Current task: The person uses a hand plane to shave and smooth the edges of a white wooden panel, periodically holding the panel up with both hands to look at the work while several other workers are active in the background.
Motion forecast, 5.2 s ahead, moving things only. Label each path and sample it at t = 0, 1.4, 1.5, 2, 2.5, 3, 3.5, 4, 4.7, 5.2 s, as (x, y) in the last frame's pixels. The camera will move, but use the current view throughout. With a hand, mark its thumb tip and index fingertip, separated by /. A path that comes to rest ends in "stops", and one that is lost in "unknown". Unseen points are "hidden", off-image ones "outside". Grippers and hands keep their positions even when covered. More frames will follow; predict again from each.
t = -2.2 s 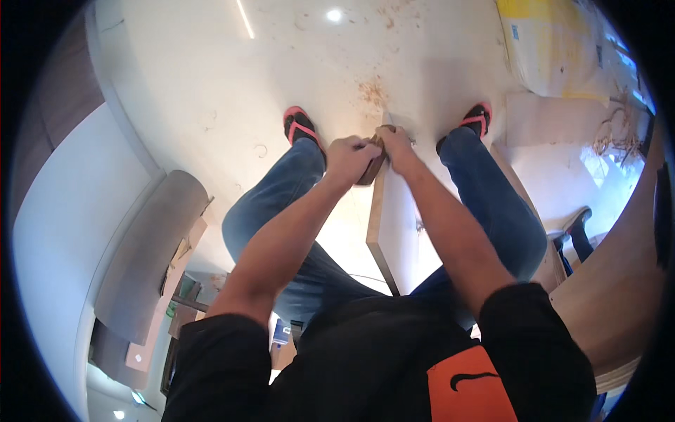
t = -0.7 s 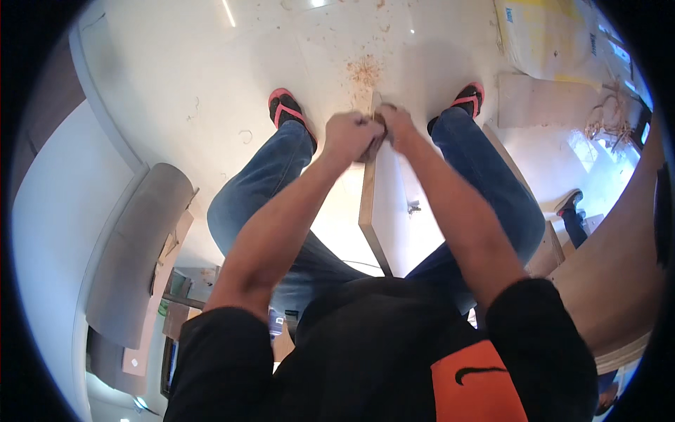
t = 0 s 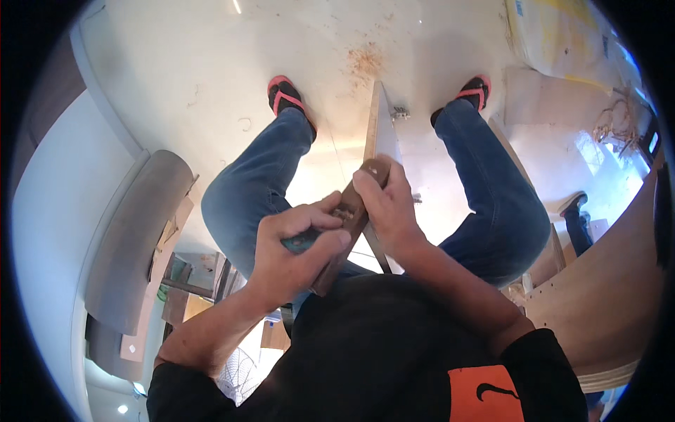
wooden hand plane: (351, 216) (381, 66) (359, 42) (300, 17) (319, 20) (306, 30) (311, 34) (247, 65) hidden hidden
white-framed wooden panel with hinges: (384, 148) (393, 200) (387, 199) (384, 195) (366, 212) (381, 190) (400, 181) (411, 202) hidden hidden
left hand: (355, 207)/(349, 192) (386, 57)/(375, 56) (354, 30)/(351, 31) outside/(291, 12) outside/(306, 10) (298, 7)/(295, 13) (299, 20)/(296, 23) (244, 61)/(254, 58) unknown
right hand: (362, 159)/(374, 152) (405, 145)/(390, 137) (406, 156)/(386, 146) (422, 162)/(404, 144) (396, 217)/(401, 171) (394, 211)/(417, 185) (400, 222)/(412, 215) (419, 287)/(431, 282) unknown

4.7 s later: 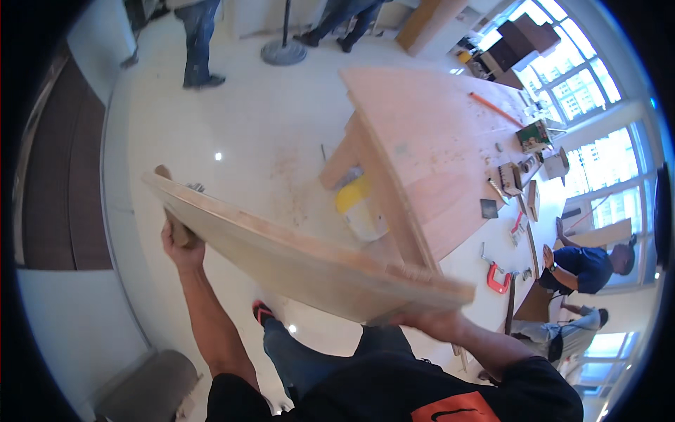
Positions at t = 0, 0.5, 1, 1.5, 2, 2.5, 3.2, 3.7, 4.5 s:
wooden hand plane: (175, 216) hidden outside (352, 68) (334, 130) (265, 180) (290, 115) (344, 110) (333, 123)
white-framed wooden panel with hinges: (301, 264) hidden outside (496, 53) (463, 74) (475, 25) (484, 111) (488, 135) (481, 123)

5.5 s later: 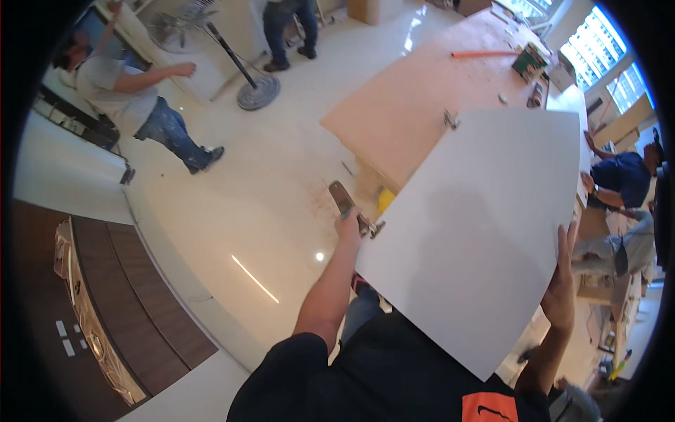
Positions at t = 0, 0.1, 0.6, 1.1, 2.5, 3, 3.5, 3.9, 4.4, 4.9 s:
wooden hand plane: (347, 206) (345, 210) (352, 218) (441, 108) (405, 133) (383, 244) (386, 250) (377, 244) (351, 253) (327, 261)
white-framed wooden panel with hinges: (485, 227) (484, 227) (512, 240) (495, 225) (480, 220) (508, 229) (515, 231) (466, 191) (386, 120) (370, 151)
left hand: (359, 204)/(357, 208) (359, 206)/(357, 210) (368, 214)/(367, 219) (453, 125)/(434, 120) (416, 149)/(402, 142) (396, 254)/(384, 253) (392, 253)/(394, 252) (372, 240)/(381, 243) (372, 232)/(385, 219) (331, 249)/(338, 236)
right hand: (537, 275)/(564, 222) (555, 292)/(570, 226) (550, 290)/(540, 260) (537, 280)/(527, 275) (528, 281)/(521, 279) (552, 282)/(541, 267) (612, 260)/(585, 214) (533, 125)/(523, 142) (241, 87)/(275, 90) (268, 172)/(278, 167)

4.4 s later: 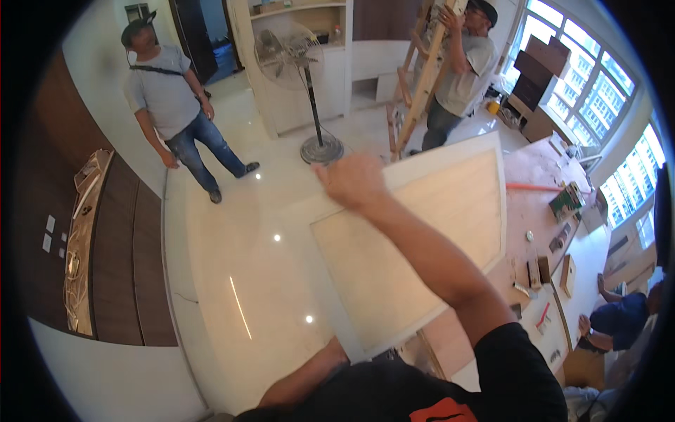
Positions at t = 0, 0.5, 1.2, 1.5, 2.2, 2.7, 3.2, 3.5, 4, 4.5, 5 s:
wooden hand plane: (341, 330) (318, 327) (358, 303) (368, 296) (335, 282) (346, 287) (356, 291) (353, 298) (357, 290) (366, 282) (351, 347)
white-framed wooden panel with hinges: (413, 241) (393, 256) (432, 259) (436, 254) (424, 240) (441, 251) (434, 254) stops
left hand: (366, 322)/(381, 316) (326, 319)/(336, 312) (370, 292)/(377, 290) (381, 284)/(388, 284) (360, 276)/(374, 271) (375, 271)/(381, 274) (376, 281)/(380, 276) (361, 286)/(369, 283) (364, 278)/(371, 275) (371, 271)/(374, 270) (346, 333)/(354, 349)
right hand: (313, 168)/(338, 181) (302, 235)/(311, 233) (399, 231)/(404, 215) (447, 263)/(460, 248) (484, 245)/(505, 243) (531, 247)/(527, 251) (521, 244)/(514, 246) (522, 241)/(523, 246) (459, 269)/(470, 253) (430, 272)/(443, 252) (371, 353)/(368, 322)

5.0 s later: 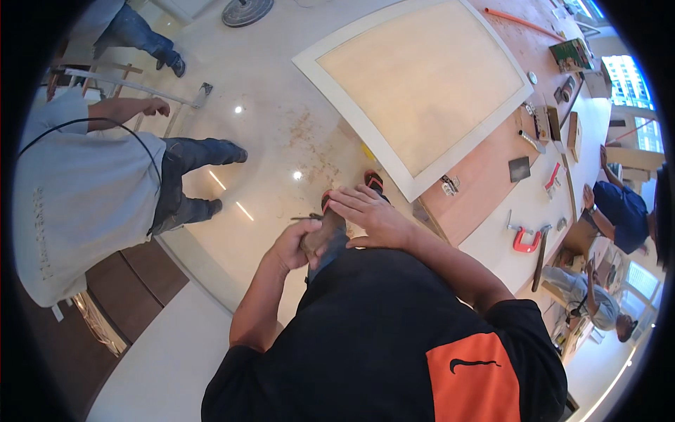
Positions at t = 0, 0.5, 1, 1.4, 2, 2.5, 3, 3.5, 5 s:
wooden hand plane: (325, 232) (345, 207) (342, 176) (360, 149) (377, 169) (371, 162) (370, 162) (355, 139) (306, 88)
left hand: (313, 213)/(330, 231) (369, 243)/(361, 217) (369, 182)/(361, 178) (367, 151)/(370, 148) (384, 165)/(380, 165) (379, 160)/(375, 161) (379, 160)/(377, 163) (367, 146)/(365, 151) (324, 95)/(333, 109)
right hand: (352, 234)/(337, 194) (345, 224)/(340, 205) (392, 126)/(405, 97) stops

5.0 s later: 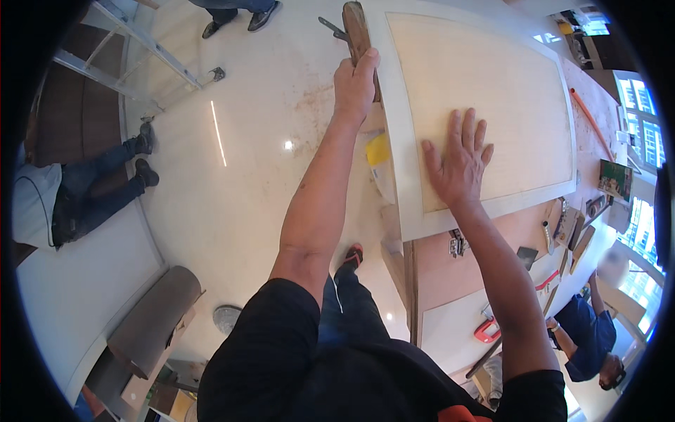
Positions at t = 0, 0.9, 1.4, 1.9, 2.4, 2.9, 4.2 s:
wooden hand plane: (361, 47) (382, 184) (389, 193) (385, 157) (376, 107) (383, 179) (405, 175)
left hand: (377, 66)/(375, 90) (391, 191)/(394, 194) (397, 190)/(394, 187) (398, 168)/(391, 165) (394, 124)/(386, 129) (396, 197)/(393, 185) (409, 161)/(409, 174)
right hand: (427, 143)/(459, 113) (437, 144)/(469, 117) (440, 145)/(471, 119) (436, 143)/(469, 117) (431, 141)/(465, 114) (438, 138)/(471, 112) (450, 123)/(481, 101)

